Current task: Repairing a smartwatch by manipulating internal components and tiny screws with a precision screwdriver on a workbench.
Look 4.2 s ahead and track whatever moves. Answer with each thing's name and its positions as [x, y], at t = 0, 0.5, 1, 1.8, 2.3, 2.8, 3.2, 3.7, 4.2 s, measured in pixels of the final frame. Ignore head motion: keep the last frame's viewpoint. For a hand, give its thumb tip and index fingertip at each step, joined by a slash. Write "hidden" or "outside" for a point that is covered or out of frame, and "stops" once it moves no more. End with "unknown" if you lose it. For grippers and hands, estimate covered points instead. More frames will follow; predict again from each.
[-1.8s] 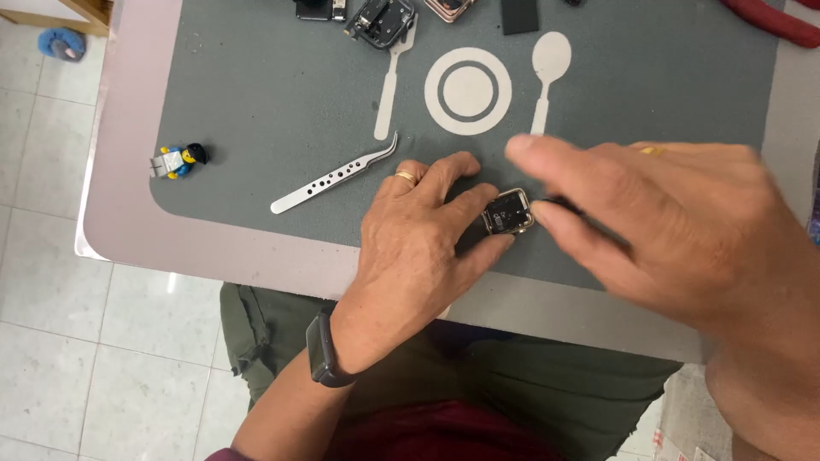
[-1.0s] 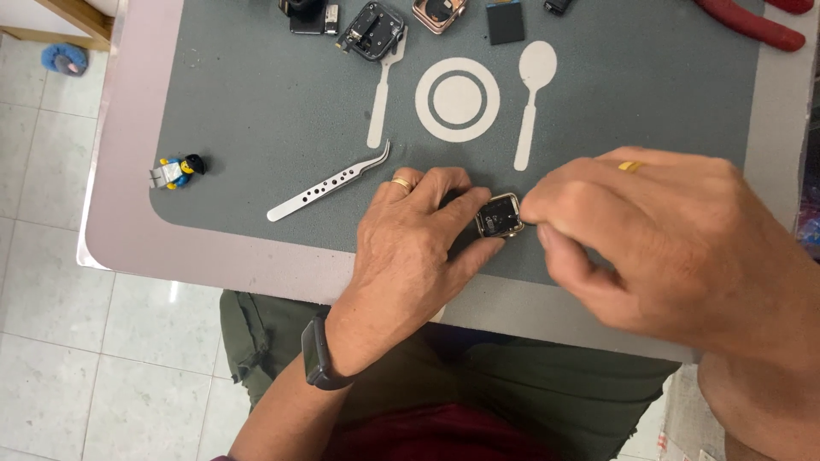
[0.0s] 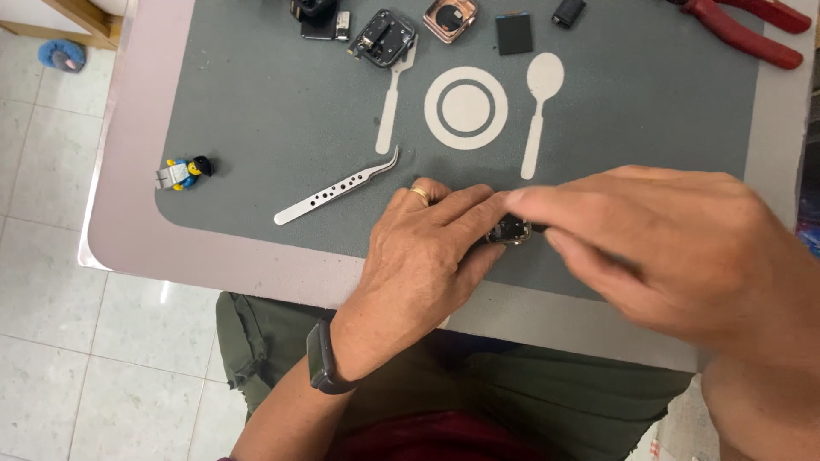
black precision screwdriver: [542, 228] [571, 221] [563, 220] [550, 219] [583, 212] [551, 224] [572, 217] hidden hidden
right hand: [553, 215]/[524, 206] [535, 199]/[540, 189] [541, 208]/[515, 202] [554, 197]/[523, 183] [545, 186]/[547, 181] [563, 206]/[520, 196] [559, 189]/[534, 192] [565, 207]/[519, 206] [560, 189]/[532, 189]

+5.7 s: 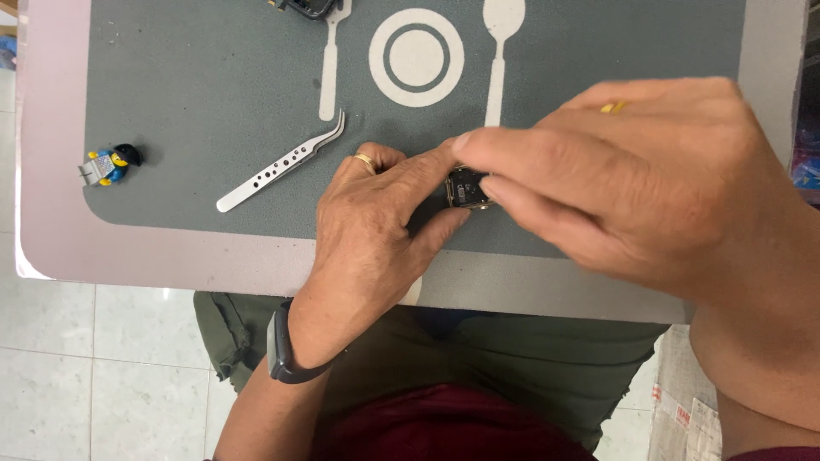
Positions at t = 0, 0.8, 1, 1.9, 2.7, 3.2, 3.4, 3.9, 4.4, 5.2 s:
black precision screwdriver: hidden hidden hidden hidden [496, 174] [513, 174] [519, 173] [507, 178] [494, 183] [498, 173]
left hand: [464, 207]/[459, 142] [465, 206]/[458, 164] [463, 208]/[460, 144] [469, 207]/[465, 158] [470, 206]/[469, 143] stops
right hand: [492, 149]/[475, 149] [522, 138]/[461, 150] [504, 150]/[469, 148] [535, 149]/[465, 155] [509, 133]/[481, 153] [510, 158]/[465, 165] [503, 132]/[486, 136] [495, 163]/[462, 169] [508, 146]/[466, 154] [508, 164]/[468, 168]

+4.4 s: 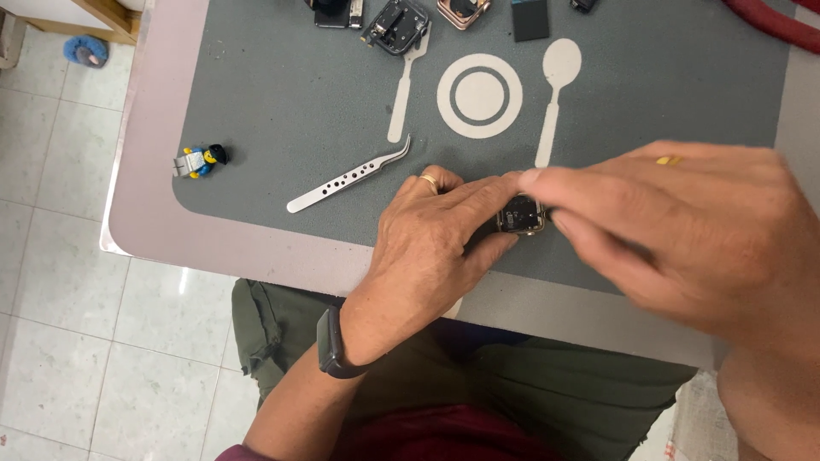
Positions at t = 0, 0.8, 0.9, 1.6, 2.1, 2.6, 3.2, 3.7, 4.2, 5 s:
black precision screwdriver: [553, 210] [557, 202] [558, 201] [580, 203] [553, 219] [555, 201] hidden hidden hidden [549, 215]
right hand: [569, 179]/[532, 183] [566, 195]/[533, 195] [558, 182]/[546, 181] [556, 175]/[554, 173] [574, 191]/[532, 187] [555, 177]/[545, 177] [562, 188]/[537, 183] [572, 188]/[529, 183] [562, 175]/[549, 176] [582, 186]/[527, 170]

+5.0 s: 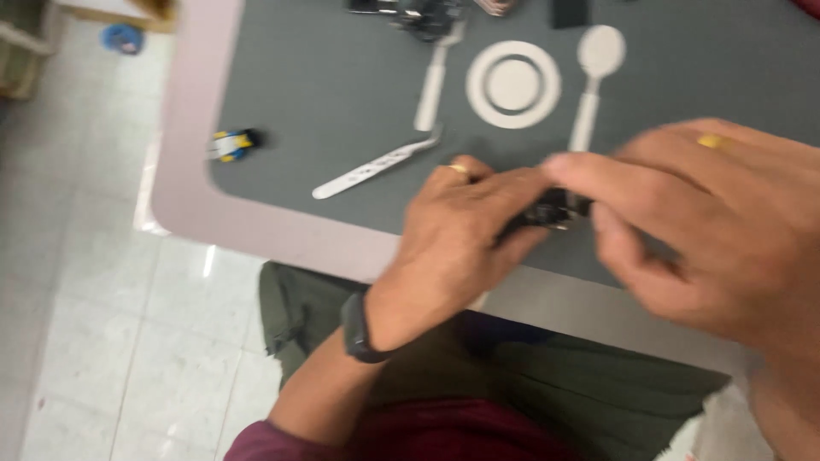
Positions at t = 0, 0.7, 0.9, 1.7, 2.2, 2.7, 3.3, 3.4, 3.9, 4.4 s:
left hand: [547, 227]/[552, 173] [545, 221]/[554, 166] [544, 222]/[556, 164] [541, 224]/[549, 177] [540, 224]/[553, 166] [539, 224]/[552, 174] [538, 224]/[554, 170] [542, 225]/[556, 162] [545, 219]/[553, 170] [538, 225]/[543, 188]
right hand: [619, 176]/[561, 158] [616, 173]/[569, 153] [605, 149]/[576, 154] [606, 179]/[558, 174] [605, 165]/[576, 153] [593, 174]/[568, 169] [596, 178]/[563, 171] [605, 160]/[585, 161] [594, 186]/[551, 179] [628, 176]/[559, 163]

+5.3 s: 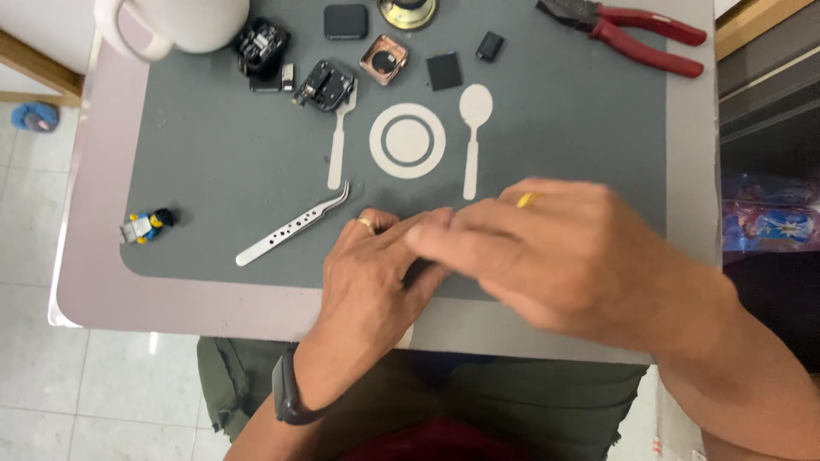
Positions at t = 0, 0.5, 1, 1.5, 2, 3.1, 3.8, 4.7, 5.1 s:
black precision screwdriver: hidden hidden [413, 225] [404, 178] [407, 203] [418, 229] [421, 229] stops
opened smartwatch with gold rim and black internals: hidden hidden [394, 227] [393, 209] [396, 215] [399, 237] stops
left hand: [447, 255]/[445, 214] [398, 249]/[389, 235] [390, 246]/[381, 189] [386, 225]/[389, 168] [389, 233]/[387, 172] [392, 250]/[393, 198] [392, 249]/[392, 193] [391, 248]/[390, 194] [392, 251]/[391, 201]
right hand: [464, 221]/[420, 230] [412, 197]/[386, 214] [413, 214]/[356, 188] [381, 178]/[381, 165] [402, 209]/[376, 176] [395, 211]/[391, 186] [420, 211]/[384, 170] [401, 208]/[399, 191] [420, 211]/[388, 174]

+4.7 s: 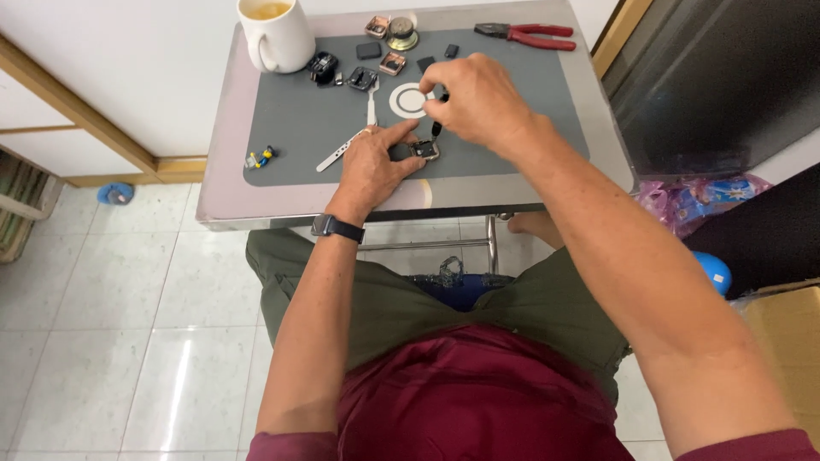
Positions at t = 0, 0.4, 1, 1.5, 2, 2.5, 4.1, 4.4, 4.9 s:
right hand: [426, 101]/[423, 94] [437, 102]/[416, 86] [423, 105]/[418, 90] [434, 110]/[424, 94] [432, 100]/[412, 94] [427, 109]/[422, 93] [435, 105]/[440, 96] [431, 111]/[423, 92] [436, 111]/[447, 103]

